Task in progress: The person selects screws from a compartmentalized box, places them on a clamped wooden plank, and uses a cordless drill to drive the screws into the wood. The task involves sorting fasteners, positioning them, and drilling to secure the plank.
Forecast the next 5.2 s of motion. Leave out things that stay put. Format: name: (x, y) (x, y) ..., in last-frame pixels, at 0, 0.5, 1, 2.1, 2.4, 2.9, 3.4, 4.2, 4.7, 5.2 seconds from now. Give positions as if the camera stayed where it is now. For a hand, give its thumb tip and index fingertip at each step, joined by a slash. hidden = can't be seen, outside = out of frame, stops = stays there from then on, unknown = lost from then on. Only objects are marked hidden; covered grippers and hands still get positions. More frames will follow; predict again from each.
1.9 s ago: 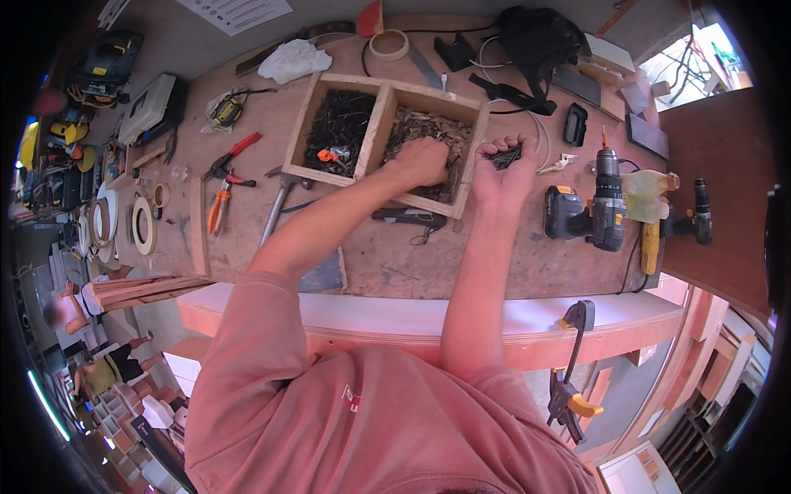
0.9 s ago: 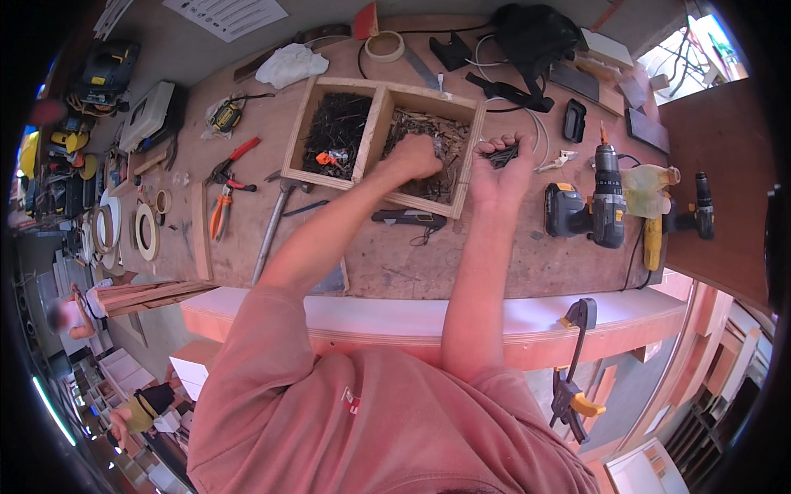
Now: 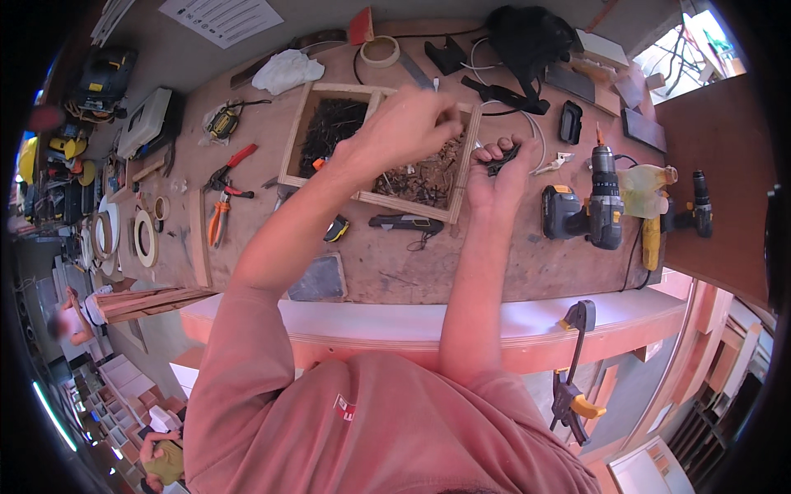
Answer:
small clear plastic bag: (431, 145) (431, 145) (431, 145) (420, 125) stops
left hand: (452, 137)/(454, 129) (405, 165)/(428, 157) (408, 169)/(421, 168) (410, 151)/(427, 146) (416, 173)/(438, 169) (417, 171)/(442, 165) (391, 183)/(398, 183) (403, 190)/(413, 190) (385, 181)/(386, 177) (397, 177)/(419, 175)

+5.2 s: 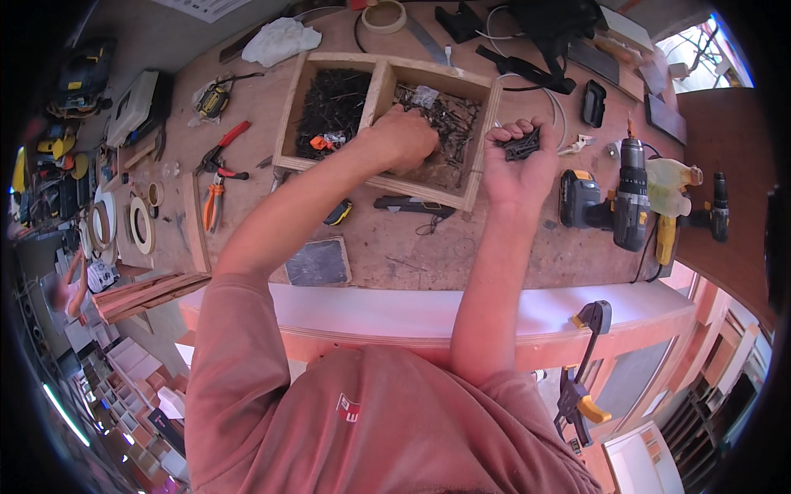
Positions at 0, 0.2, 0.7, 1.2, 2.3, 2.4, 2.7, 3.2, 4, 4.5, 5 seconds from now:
handful of black screws: (520, 146) (518, 144) (515, 144) (520, 144) (514, 145) (515, 145) (506, 137) stops
left hand: (405, 153)/(428, 151) (409, 146)/(438, 138) (411, 149)/(428, 140) (436, 167)/(436, 156) (431, 116)/(436, 117) (429, 112)/(433, 111) (488, 140)/(498, 126) (533, 113)/(528, 102) (399, 126)/(400, 126) (406, 125)/(405, 125) (404, 123)/(408, 119)
right hand: (544, 124)/(536, 122) (543, 123)/(535, 123) (541, 122)/(533, 122) (545, 124)/(536, 122) (538, 126)/(530, 125) (538, 126)/(530, 125) (531, 116)/(516, 110) (541, 118)/(527, 113) stops

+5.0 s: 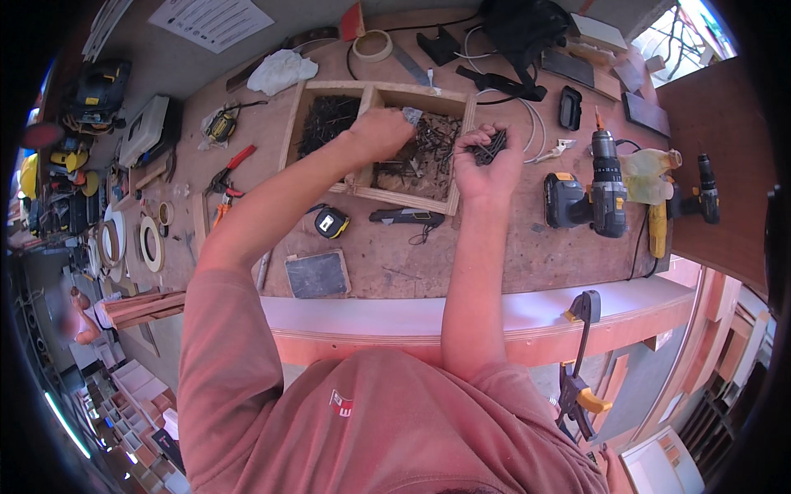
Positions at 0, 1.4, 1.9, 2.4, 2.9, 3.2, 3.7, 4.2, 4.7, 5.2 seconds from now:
left hand: (394, 143)/(398, 139) (386, 163)/(387, 158) (386, 163)/(388, 159) (386, 168)/(388, 165) (389, 153)/(393, 149) (389, 174)/(383, 172) (394, 166)/(398, 164) (392, 161)/(400, 149) (400, 153)/(400, 153) (410, 134)/(410, 127)

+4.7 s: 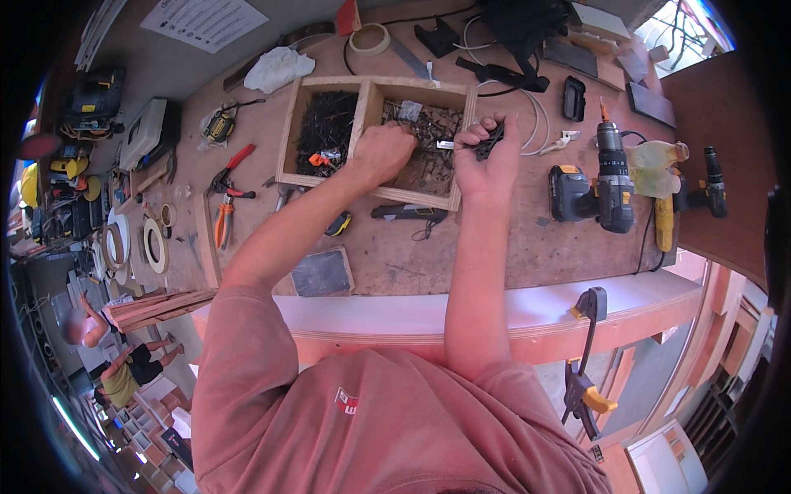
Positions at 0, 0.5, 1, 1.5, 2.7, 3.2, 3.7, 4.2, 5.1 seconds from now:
small metal bit: hidden (403, 117) (412, 108) hidden (227, 80) (140, 25) hidden hidden hidden
left hand: (400, 148)/(400, 148) (409, 129)/(408, 121) (423, 116)/(426, 122) (429, 156)/(429, 149) (237, 71)/(249, 69) (149, 9)/(149, 9) unknown

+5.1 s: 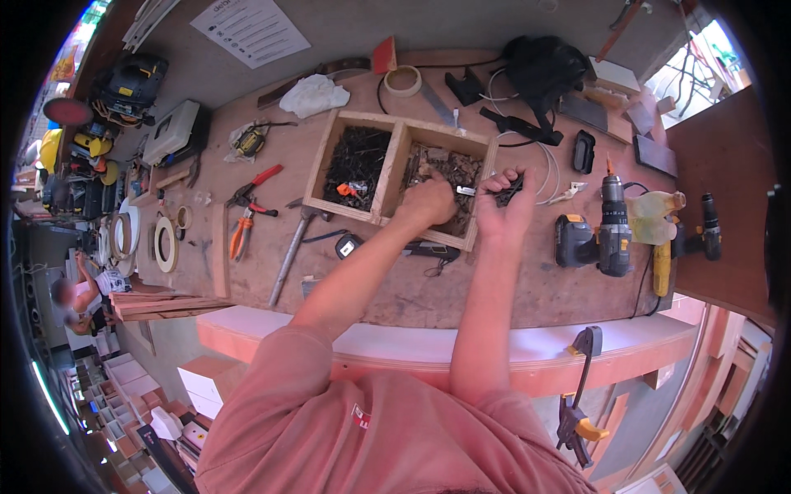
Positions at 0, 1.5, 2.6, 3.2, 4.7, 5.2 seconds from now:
left hand: (441, 201)/(428, 178) (430, 187)/(430, 175) (447, 166)/(447, 176) (430, 188)/(447, 173) (422, 189)/(426, 175) (423, 206)/(424, 184)

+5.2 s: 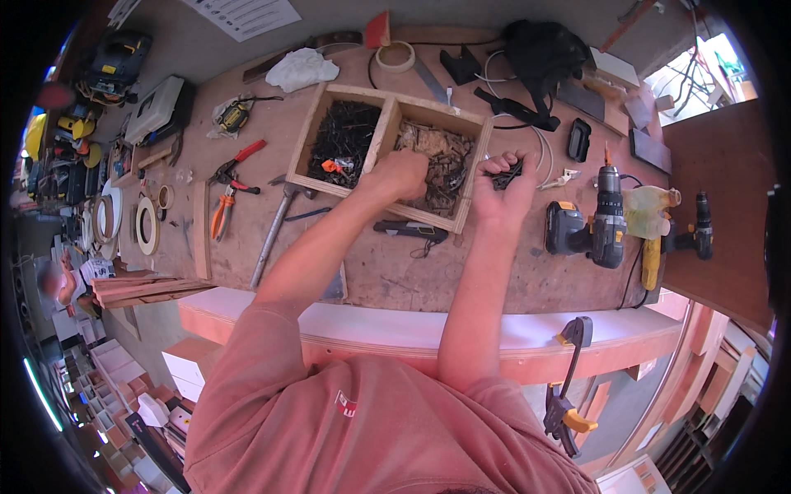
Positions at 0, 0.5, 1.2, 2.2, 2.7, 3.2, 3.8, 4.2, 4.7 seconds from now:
left hand: (411, 184)/(413, 162) (417, 187)/(414, 181) (389, 152)/(380, 150) (424, 182)/(408, 163) (435, 189)/(426, 176) (408, 179)/(405, 176) (403, 183)/(418, 169) (418, 195)/(436, 185) (397, 159)/(410, 141)

